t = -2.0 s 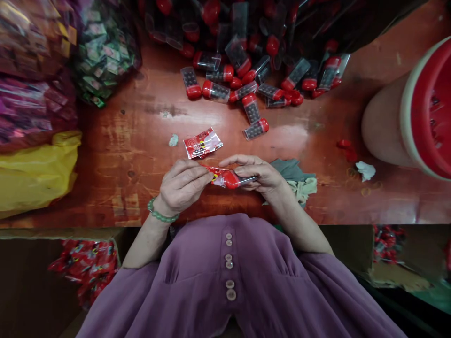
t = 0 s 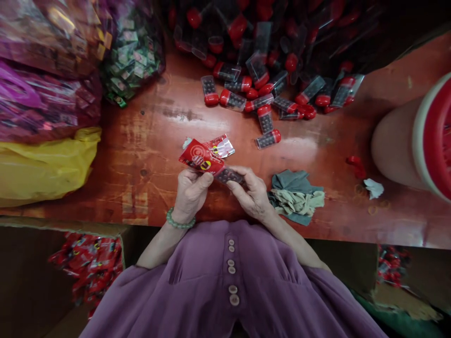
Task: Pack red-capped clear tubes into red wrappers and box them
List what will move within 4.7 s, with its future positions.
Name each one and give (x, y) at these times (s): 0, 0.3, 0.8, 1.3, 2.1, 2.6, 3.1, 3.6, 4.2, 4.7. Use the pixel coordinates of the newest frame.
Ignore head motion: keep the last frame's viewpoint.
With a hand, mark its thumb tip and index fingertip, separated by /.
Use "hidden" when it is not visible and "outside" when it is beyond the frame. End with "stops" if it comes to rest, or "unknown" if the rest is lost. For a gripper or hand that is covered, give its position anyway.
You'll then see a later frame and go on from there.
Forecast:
red-capped clear tube: (227, 174) (225, 177) (221, 177) (212, 176) (210, 171) (206, 166) (151, 203) hidden hidden hidden
red printed wrapper: (202, 159) (203, 162) (199, 158) (189, 164) (193, 160) (203, 165) (150, 203) hidden hidden hidden
red-capped clear tube: (265, 119) (265, 119) (265, 119) (265, 119) (265, 119) (265, 119) (265, 119) (265, 119) (250, 127) (234, 149)
stack of red wrappers: (219, 147) (219, 147) (219, 147) (219, 147) (219, 147) (219, 147) (219, 147) (219, 147) (221, 152) (209, 166)
left hand: (216, 172)/(218, 169) (219, 172)/(225, 167) (209, 170)/(219, 169) (199, 164)/(209, 161) (204, 159)/(211, 160) (215, 167)/(223, 167) (175, 201)/(180, 193) (140, 214)/(109, 195) (221, 159)/(231, 148) (216, 189)/(211, 148)
right hand: (228, 182)/(224, 169) (224, 185)/(221, 174) (219, 184)/(220, 175) (211, 183)/(212, 177) (210, 180)/(211, 174) (209, 181)/(224, 176) (204, 206)/(211, 199) (268, 155)/(268, 138) (250, 135)/(252, 119) (233, 154)/(235, 138)

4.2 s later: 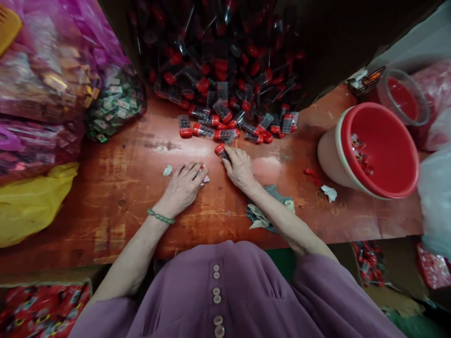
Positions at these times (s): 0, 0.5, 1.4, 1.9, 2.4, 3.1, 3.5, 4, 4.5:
red-capped clear tube: (237, 162) (237, 162) (237, 162) (237, 162) (237, 162) (237, 162) (226, 178) (218, 203) (219, 218)
red-capped clear tube: (223, 153) (211, 172) stops
red printed wrapper: hidden hidden hidden (188, 177) (190, 176) (189, 179) (189, 179) (191, 189) (198, 205)
stack of red wrappers: (200, 176) (188, 189) (197, 183) (192, 183) stops
left hand: (201, 182)/(208, 171) (195, 210)/(187, 174) (190, 195)/(198, 186) (194, 189)/(196, 183) (195, 185)/(194, 188) (193, 186)/(194, 188) (193, 189)/(195, 187) (192, 195)/(192, 195) (196, 210)/(197, 209)
right hand: (224, 159)/(224, 146) (210, 177)/(211, 163) (200, 193)/(195, 191) (268, 201)/(263, 197) (261, 216)/(264, 208) (237, 194)/(242, 188) (219, 182)/(227, 173) (219, 195)/(213, 187) (216, 213)/(199, 198)

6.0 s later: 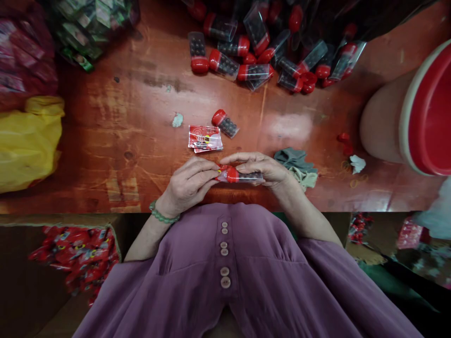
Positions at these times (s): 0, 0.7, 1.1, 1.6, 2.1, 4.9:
red-capped clear tube: (245, 176) (241, 178) (240, 178) (222, 170) (224, 159) hidden
red printed wrapper: (221, 174) (222, 176) (212, 168) (196, 155) (200, 145) (170, 149)
left hand: (218, 180)/(222, 177) (224, 183)/(230, 176) (226, 183)/(231, 170) (211, 165)/(214, 165) (216, 155)/(215, 154) (191, 164)/(195, 157)
right hand: (236, 170)/(221, 163) (233, 171)/(222, 169) (231, 169)/(222, 167) (217, 175)/(209, 161) (217, 165)/(217, 150) unknown

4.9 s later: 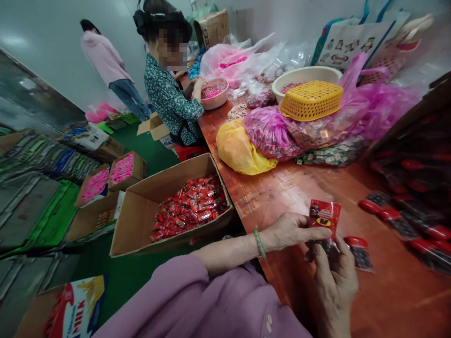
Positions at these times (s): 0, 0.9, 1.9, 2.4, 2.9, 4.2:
red-capped clear tube: hidden (330, 252) (321, 247) (311, 238) stops
red printed wrapper: (323, 219) (316, 227) (306, 220) (297, 213) stops
left hand: (336, 237)/(327, 237) (318, 246)/(321, 237) (322, 233)/(325, 231) (309, 225)/(305, 224) (309, 225)/(305, 221) (309, 223)/(304, 225)

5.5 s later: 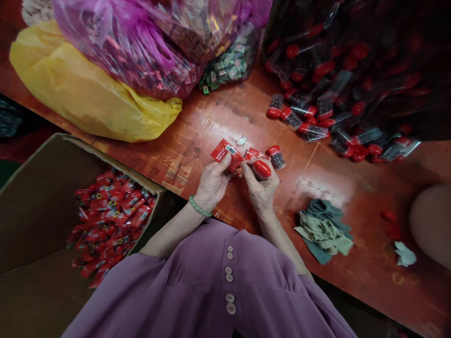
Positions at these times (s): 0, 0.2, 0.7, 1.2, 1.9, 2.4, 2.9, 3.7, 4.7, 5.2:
red-capped clear tube: (260, 169) (258, 169) (260, 169) (263, 167) (254, 171) (249, 172) (248, 173) (247, 175) (251, 168) (250, 176)
red printed wrapper: (228, 155) (228, 155) (230, 157) (231, 157) (230, 153) (229, 153) (231, 155) (230, 156) (233, 157) (235, 161)
left hand: (231, 153)/(231, 159) (233, 154)/(235, 160) (239, 158)/(238, 160) (239, 158)/(239, 163) (234, 149)/(235, 154) (234, 150)/(235, 154) (235, 153)/(236, 158) (236, 152)/(236, 161) (245, 160)/(243, 162) (248, 165)/(246, 169)
right hand: (243, 165)/(246, 166) (238, 165)/(244, 166) (241, 163)/(249, 167) (243, 163)/(250, 163) (247, 176)/(251, 163) (239, 178)/(245, 159) (238, 179)/(239, 154) (237, 181)/(235, 152) (242, 174)/(237, 158) (249, 167)/(243, 158)

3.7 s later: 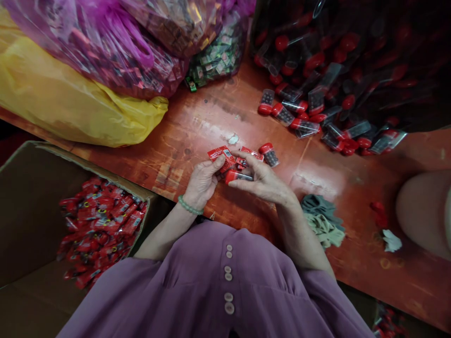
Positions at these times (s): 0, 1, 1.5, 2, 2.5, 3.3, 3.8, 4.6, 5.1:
red-capped clear tube: (239, 177) (243, 169) (243, 177) (241, 171) (246, 169) (241, 172) (241, 168) (238, 164) (177, 180)
red printed wrapper: (221, 158) (224, 159) (226, 163) (227, 156) (232, 154) (227, 153) (230, 143) (234, 161) (176, 179)
left hand: (226, 154)/(227, 162) (236, 161)/(235, 163) (240, 167)/(239, 170) (240, 165)/(237, 165) (243, 166)/(242, 168) (243, 165)/(239, 170) (241, 155)/(239, 156) (248, 167)/(246, 172) (188, 187)/(189, 180)
right hand: (229, 183)/(226, 154) (234, 175)/(229, 159) (241, 168)/(235, 158) (238, 168)/(234, 158) (243, 165)/(242, 160) (237, 173)/(235, 173) (238, 171)/(235, 166) (240, 177)/(248, 175) (235, 193)/(241, 190)

